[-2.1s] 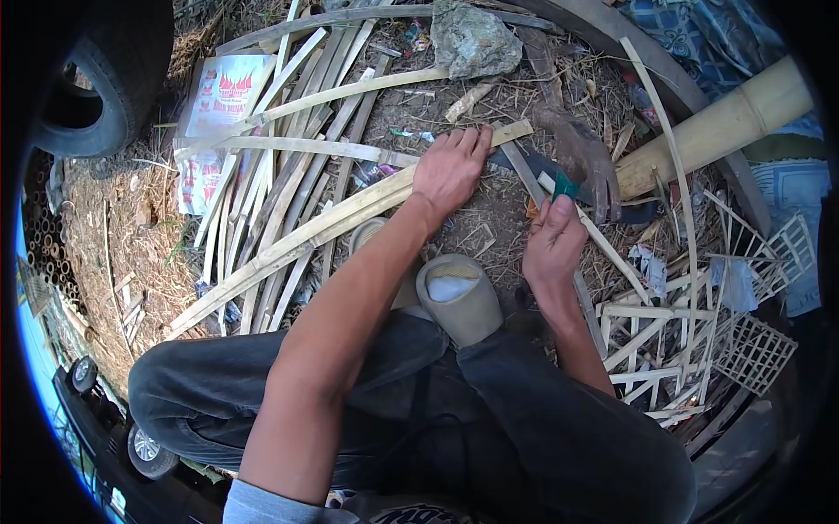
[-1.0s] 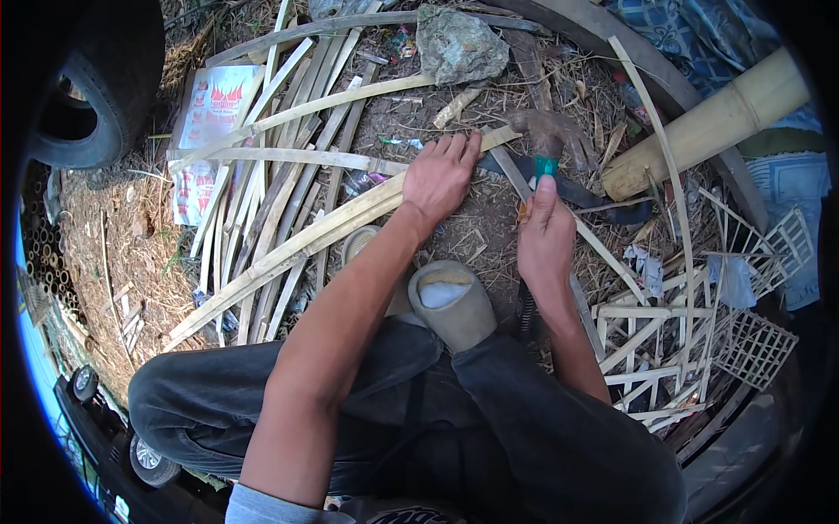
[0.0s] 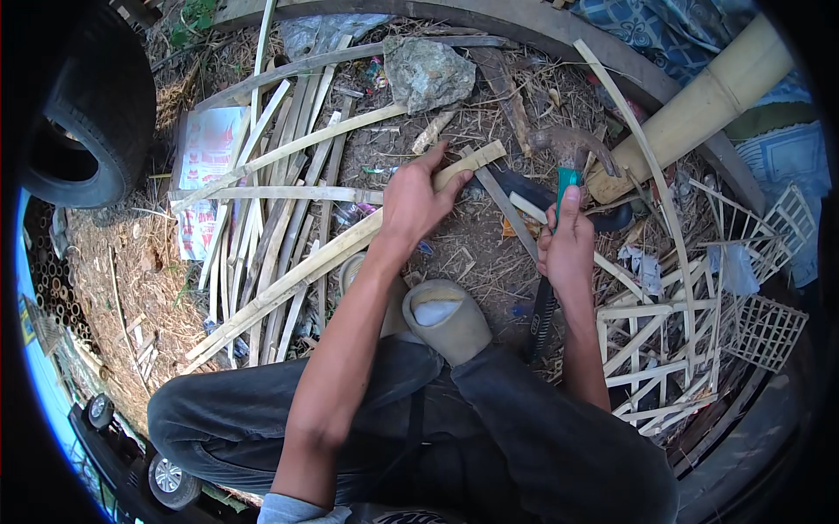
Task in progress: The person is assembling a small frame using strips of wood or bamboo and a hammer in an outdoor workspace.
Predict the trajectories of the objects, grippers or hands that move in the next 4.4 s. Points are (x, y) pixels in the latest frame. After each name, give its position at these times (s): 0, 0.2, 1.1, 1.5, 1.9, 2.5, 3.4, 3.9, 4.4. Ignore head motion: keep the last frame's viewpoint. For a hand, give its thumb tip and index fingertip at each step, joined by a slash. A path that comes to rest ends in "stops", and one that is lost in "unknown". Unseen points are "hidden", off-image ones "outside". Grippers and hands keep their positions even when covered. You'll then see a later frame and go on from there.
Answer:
claw hammer with green and black handle: (566, 199) (557, 210) (545, 215) (523, 210) (510, 205) (515, 214) (574, 233) stops
long yellowish bamboo strip: (347, 238) (355, 234) (360, 233) (344, 237) (333, 235) (329, 239) (351, 218) stops
short grey bamboo strip: (522, 232) (522, 232) (517, 218) (510, 225) (502, 217) (493, 216) (494, 211) (496, 215) (487, 191)
long pale bamboo strip: (286, 149) (286, 149) (286, 149) (286, 149) (286, 149) (286, 149) (286, 149) (297, 149) (277, 249)
left hand: (466, 171)/(446, 143) (481, 160)/(457, 160) (482, 153)/(465, 171) (463, 168)/(440, 179) (443, 163)/(423, 175) (444, 159)/(427, 161) (392, 194)/(369, 175) (346, 129)/(341, 112) (281, 247)/(280, 252)
right hand: (575, 186)/(553, 226) (567, 198)/(546, 239) (517, 211)/(529, 212) (497, 218)/(518, 212) (479, 204)/(504, 206) (486, 204)/(505, 217) (485, 208)/(495, 198) (483, 217)/(497, 202) (452, 185)/(486, 163)

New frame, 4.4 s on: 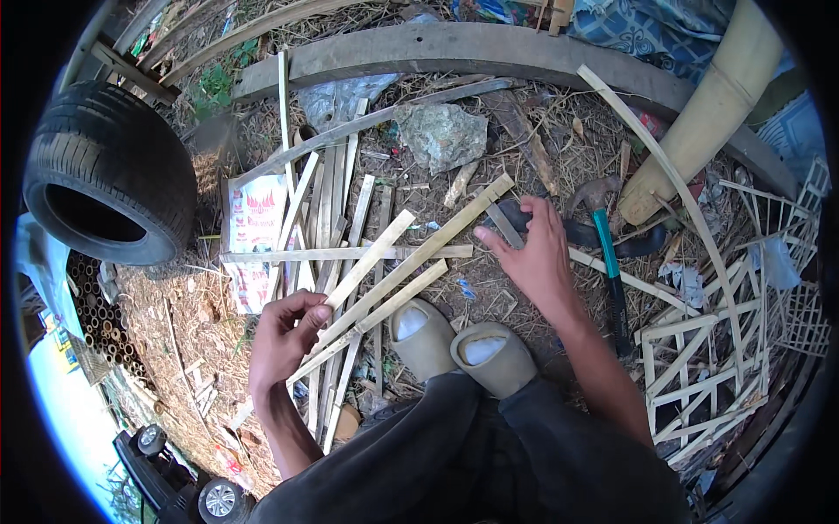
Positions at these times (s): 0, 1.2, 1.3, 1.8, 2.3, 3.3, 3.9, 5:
long yellowish bamboo strip: (397, 275) (383, 293) (375, 288) (368, 295) (360, 299) (357, 292) (352, 292) (367, 290)
short grey bamboo strip: (514, 238) (585, 319) stops
long pale bamboo strip: (328, 308) (666, 223) (652, 218) (535, 300) (533, 282) (533, 265) (543, 276) (536, 275)
left hand: (330, 309)/(330, 313) (472, 233)/(459, 221) (458, 234)/(448, 220) (458, 238)/(445, 218) (448, 231)/(437, 212) (447, 211)/(441, 216) (446, 208)/(435, 195) (463, 212)/(455, 212)
right hand: (482, 235)/(511, 208) (683, 212)/(662, 203) (654, 233)/(640, 238) (542, 303)/(542, 309) (544, 293)/(549, 292) (543, 284)/(552, 272) (548, 290)/(558, 277) (539, 286)/(547, 275)

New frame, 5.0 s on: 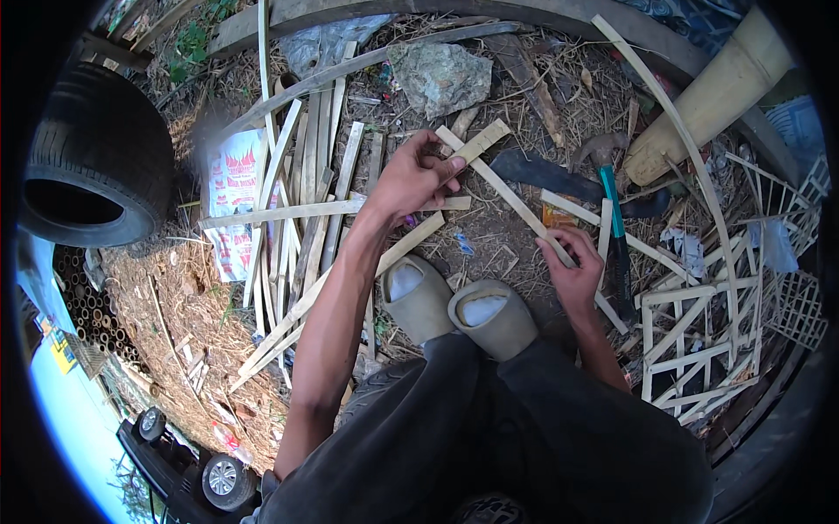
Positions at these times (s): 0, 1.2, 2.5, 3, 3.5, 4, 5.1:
long pale bamboo strip: (540, 231) (520, 222) (512, 210) stops
left hand: (463, 160)/(454, 160) (468, 162)/(441, 165) (442, 164)/(417, 153) (251, 236)/(247, 239) (251, 233)/(249, 235) (248, 236)/(245, 235) (424, 232)/(400, 211)
right hand: (543, 242)/(552, 231) (510, 195)/(524, 185) (476, 142)/(517, 131) (535, 176)/(564, 177) (563, 206)/(580, 186) (595, 235)/(622, 215) (465, 229)/(458, 196)

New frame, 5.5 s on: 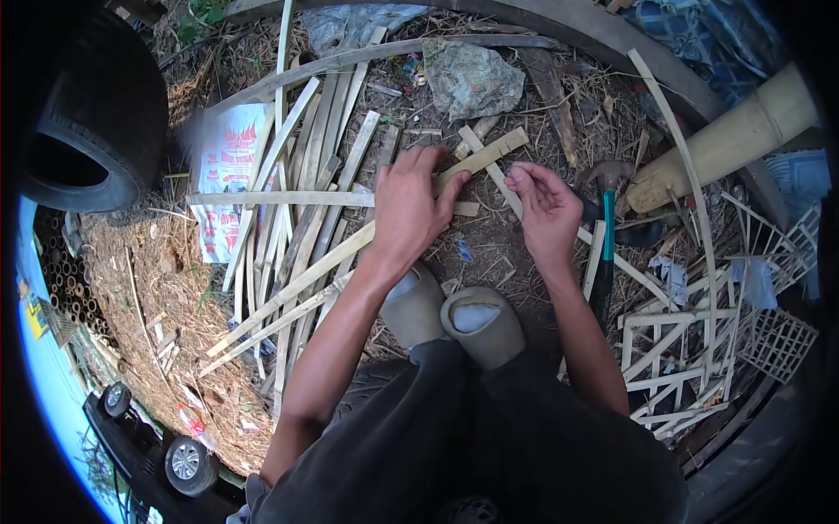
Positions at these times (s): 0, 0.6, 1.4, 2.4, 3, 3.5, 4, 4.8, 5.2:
claw hammer with green and black handle: (608, 238) (608, 238) (608, 238) (608, 238) (608, 238) (608, 238) (608, 238) (612, 221) (608, 237)
long yellowish bamboo strip: (363, 236) (365, 243) (383, 254) (359, 239) stops
left hand: (465, 176)/(447, 156) (469, 167)/(462, 158) (470, 165)/(460, 153) (459, 168)/(454, 155) (462, 164)/(457, 151) (466, 166)/(465, 154) (474, 164)/(474, 149) (474, 158)/(475, 147) (477, 158)/(478, 146)
right hand: (511, 176)/(510, 166) (501, 162)/(502, 153) (519, 162)/(524, 155) (513, 161)/(518, 157) (492, 158)/(494, 151) (490, 159)/(490, 150) (488, 161)/(489, 151) (581, 196)/(602, 182) (595, 244)/(614, 243)

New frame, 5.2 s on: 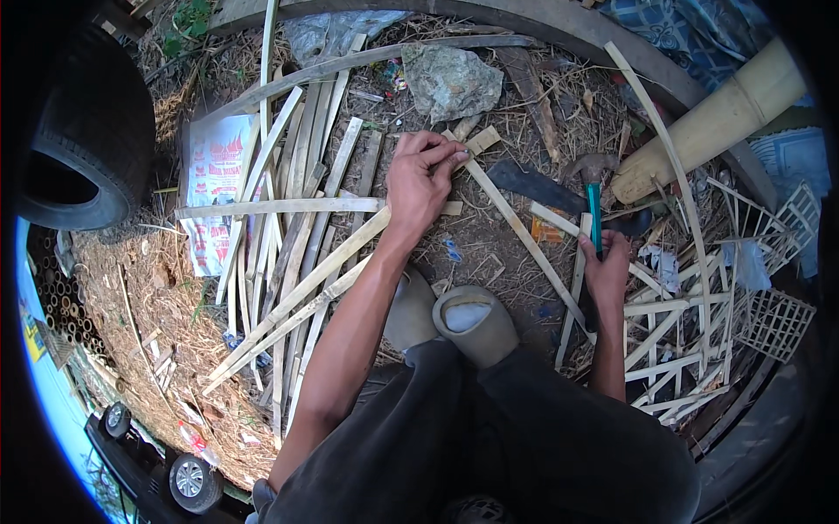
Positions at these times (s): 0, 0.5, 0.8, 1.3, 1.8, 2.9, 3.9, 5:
claw hammer with green and black handle: (595, 229) (612, 232) (524, 224) (538, 219) (531, 220) (535, 212) (527, 219) (553, 214)
right hand: (583, 237)/(602, 235) (603, 250)/(593, 247) (529, 244)/(521, 254) (539, 238)/(527, 250) (530, 241)/(524, 250) (527, 236)/(531, 240) (521, 235)/(527, 237) (557, 236)/(560, 240)

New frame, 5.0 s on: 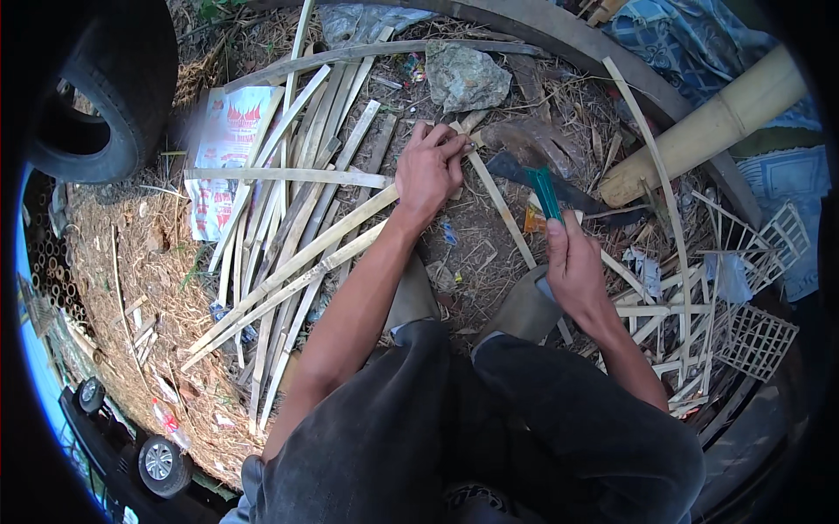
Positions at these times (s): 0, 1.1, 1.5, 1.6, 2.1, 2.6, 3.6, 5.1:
claw hammer with green and black handle: (548, 203) (552, 196) (548, 209) (543, 195) (530, 198) (554, 199) (544, 205) (537, 191)
left hand: (458, 152)/(465, 141) (459, 157)/(466, 146) (460, 153)/(468, 144) (461, 156)/(467, 146) (460, 156)/(467, 145) (464, 153)/(469, 143) (463, 156)/(467, 147) (468, 165)/(458, 160)
right hand: (551, 221)/(553, 228) (547, 213)/(550, 211) (544, 214)/(544, 201) (546, 215)/(546, 204) (544, 216)/(548, 205) (554, 207)/(554, 203) (542, 214)/(543, 202) (542, 207)/(550, 210)

